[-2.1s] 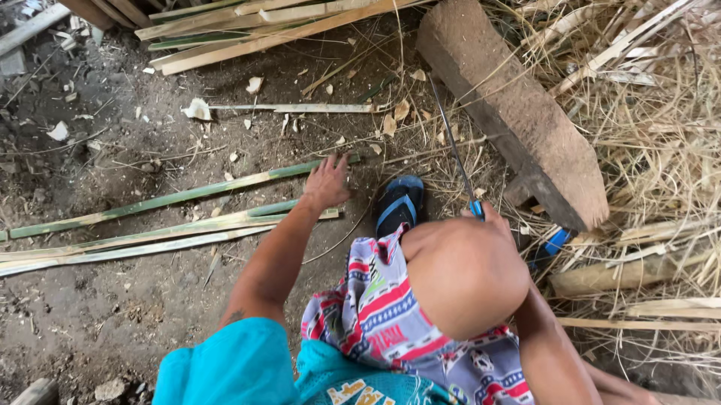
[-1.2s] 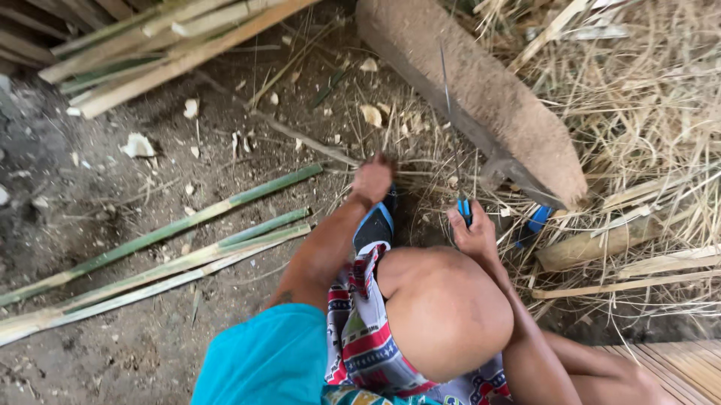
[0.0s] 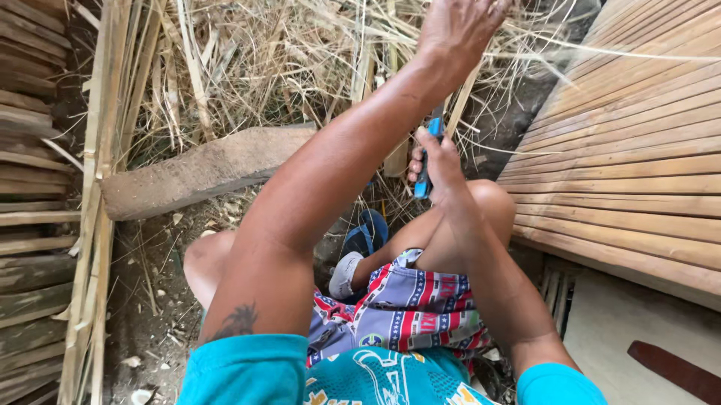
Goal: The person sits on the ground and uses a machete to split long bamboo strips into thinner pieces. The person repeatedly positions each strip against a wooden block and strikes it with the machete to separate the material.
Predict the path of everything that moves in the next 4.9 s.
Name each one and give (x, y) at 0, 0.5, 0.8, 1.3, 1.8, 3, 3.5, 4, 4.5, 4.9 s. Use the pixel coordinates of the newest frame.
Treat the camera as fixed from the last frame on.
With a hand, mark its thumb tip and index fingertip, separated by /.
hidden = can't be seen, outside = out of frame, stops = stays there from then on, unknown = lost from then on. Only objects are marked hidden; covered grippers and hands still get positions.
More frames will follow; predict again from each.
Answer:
machete with blue handle: (431, 135) (384, 119) (332, 168) (187, 163) (181, 174) (297, 152) (268, 151) (254, 165) (247, 183) (249, 209)
long tan bamboo strip: (103, 264) (103, 264) (103, 264) (103, 264) (91, 278) (189, 150) (172, 150) (257, 138) (266, 141) (269, 143)
right hand: (418, 136)/(421, 144) (377, 156)/(378, 163) (323, 177)/(320, 187) (225, 198)/(237, 201) (207, 203)/(222, 205) (313, 186)/(320, 179) (309, 198)/(319, 186) (302, 195)/(310, 177) (297, 201)/(314, 188) (296, 194)/(304, 175)

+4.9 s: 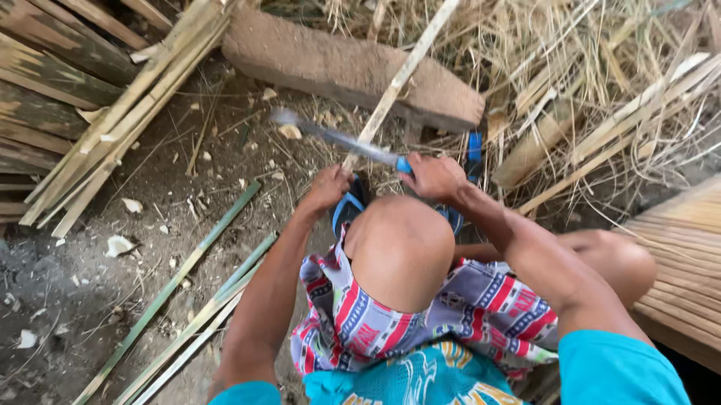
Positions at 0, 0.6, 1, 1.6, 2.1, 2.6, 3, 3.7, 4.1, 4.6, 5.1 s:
machete with blue handle: (347, 142) (380, 96) (376, 82) (342, 146) (383, 95) (385, 97) (361, 124) (344, 121) (368, 113) (340, 135) (403, 80)
long tan bamboo strip: (397, 85) (393, 88) (390, 88) (378, 102) (369, 108) (352, 145) (341, 161) (338, 150) (333, 160) (328, 168) (325, 179)
left hand: (347, 170)/(352, 179) (341, 175)/(344, 184) (340, 175)/(342, 187) (341, 181)/(323, 180) (330, 196)/(310, 191) (324, 198)/(311, 199) (327, 200)/(309, 199) (335, 182)/(321, 173) (325, 189)/(305, 182) (321, 184)/(313, 186) (309, 212)/(297, 207)
right hand: (407, 152)/(419, 136) (414, 146)/(426, 143) (410, 131)/(426, 133) (396, 165)/(413, 159) (415, 144)/(434, 143) (419, 145)/(436, 146) (406, 157)/(423, 148) (396, 158)/(414, 152) (408, 152)/(425, 143) (400, 165)/(415, 158) (432, 136)/(442, 130)

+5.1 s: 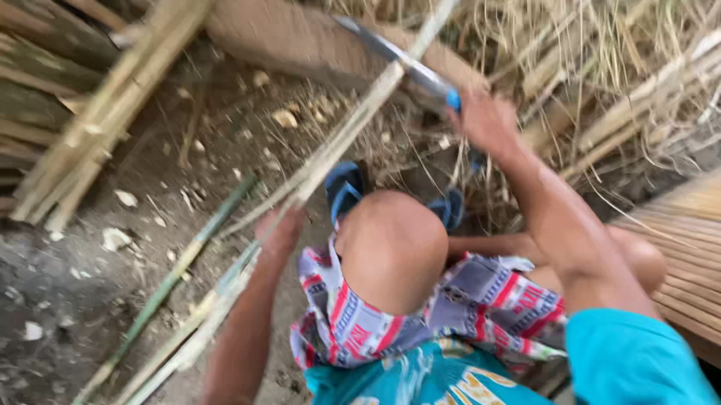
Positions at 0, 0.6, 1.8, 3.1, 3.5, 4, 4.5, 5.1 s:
machete with blue handle: (403, 63) (402, 67) (422, 60) (364, 109) (347, 120) (430, 59) (575, 33) (410, 53)
long tan bamboo strip: (321, 169) (321, 162) (341, 143) (337, 174) (333, 169) (344, 158) (308, 208) (319, 171)
whitish-green bamboo peeling: (287, 189) (287, 189) (287, 189) (269, 247) (262, 246) (286, 218) (351, 165) (331, 114)
left hand: (306, 202)/(293, 197) (311, 190)/(293, 178) (346, 165)/(316, 129) (318, 205)/(307, 192) (314, 197)/(304, 186) (355, 180)/(326, 162) (277, 253)/(265, 237) (318, 130)/(316, 103)
right hand: (433, 123)/(444, 117) (425, 124)/(445, 120) (441, 118)/(462, 111) (415, 146)/(431, 142) (416, 147)/(430, 140) (450, 111)/(462, 112) (547, 74)/(555, 84) (431, 120)/(450, 121)

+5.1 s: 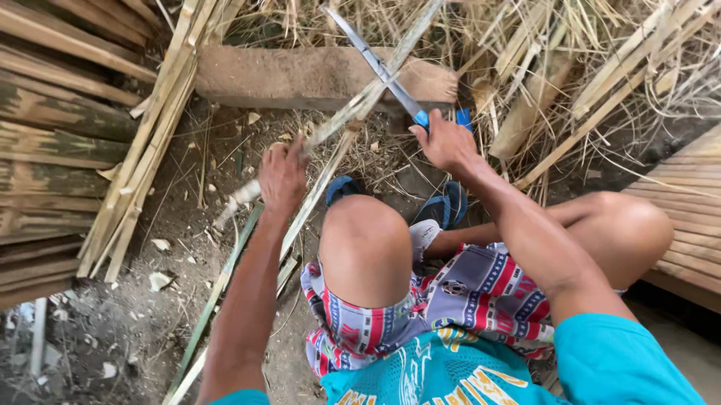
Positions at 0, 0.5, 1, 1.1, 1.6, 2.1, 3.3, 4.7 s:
machete with blue handle: (381, 70) (403, 38) (404, 43) (396, 49) (353, 130) (427, 61) (364, 83) (345, 111)
long tan bamboo strip: (315, 194) (315, 194) (315, 194) (321, 161) (384, 126) (354, 169) (378, 132) (369, 148)
whitish-green bamboo peeling: (315, 139) (447, 110) (642, 66) stops
left hand: (309, 156)/(302, 133) (541, 26)/(603, 16) (416, 82)/(420, 70) (381, 97)/(378, 87) (361, 154)/(360, 163) (335, 195)/(335, 201) (371, 151)/(373, 151) (350, 183)/(354, 183)
right hand: (413, 127)/(434, 124) (420, 114)/(435, 111) (418, 119)/(432, 118) (419, 127)/(433, 117) (414, 148)/(433, 140) (451, 103)/(470, 103) (420, 123)/(436, 121) (403, 150)/(420, 144)

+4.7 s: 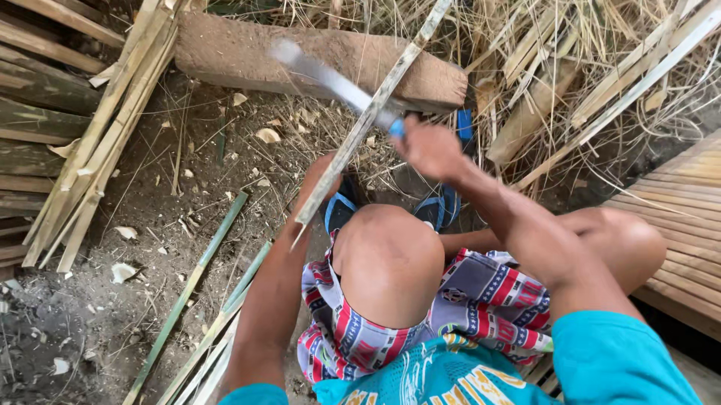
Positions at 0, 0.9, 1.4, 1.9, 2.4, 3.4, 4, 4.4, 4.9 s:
machete with blue handle: (344, 90) (396, 47) (397, 35) (409, 44) (419, 26) (400, 44) (388, 56) (385, 76) (484, 46)
long tan bamboo strip: (360, 129) (348, 137) (344, 153) (339, 165) (349, 156) (358, 127) (351, 154) (331, 175) (322, 183)
left hand: (340, 167)/(344, 168) (330, 158)/(331, 153) (338, 167)/(340, 168) (317, 200)/(320, 197) (343, 181)/(342, 178) (345, 150)/(346, 155) (329, 182)/(330, 194) (312, 203)/(316, 213) (323, 201)/(319, 192)
right hand: (402, 139)/(420, 133) (433, 102)/(453, 103) (427, 101)/(446, 107) (441, 101)/(461, 100) (438, 97)/(458, 99) (429, 110)/(448, 106) (433, 117)/(449, 111) (445, 114)/(465, 116) (477, 95)/(476, 105)

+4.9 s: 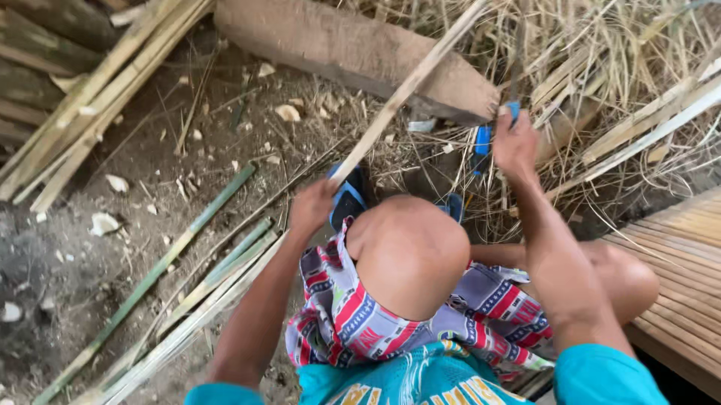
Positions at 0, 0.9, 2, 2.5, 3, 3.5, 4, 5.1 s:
machete with blue handle: (518, 68) (448, 88) (448, 73) (478, 65) (559, 83) (387, 118) (412, 78) (449, 60)
long tan bamboo strip: (344, 171) (358, 186) (358, 186) (358, 186) (340, 156) (366, 137) (359, 139) (347, 152)
mottled gray bamboo peeling: (248, 223) (316, 97) (313, 103) hidden hidden hidden hidden hidden
left hand: (336, 191)/(332, 183) (307, 117)/(299, 105) (345, 106)/(350, 87) unknown
right hand: (504, 112)/(500, 122) (445, 150)/(443, 160) (445, 141)/(448, 146) (457, 132)/(456, 141) (508, 116)/(511, 121) (429, 162)/(446, 158) (445, 143)/(465, 141) (478, 129)/(493, 129)

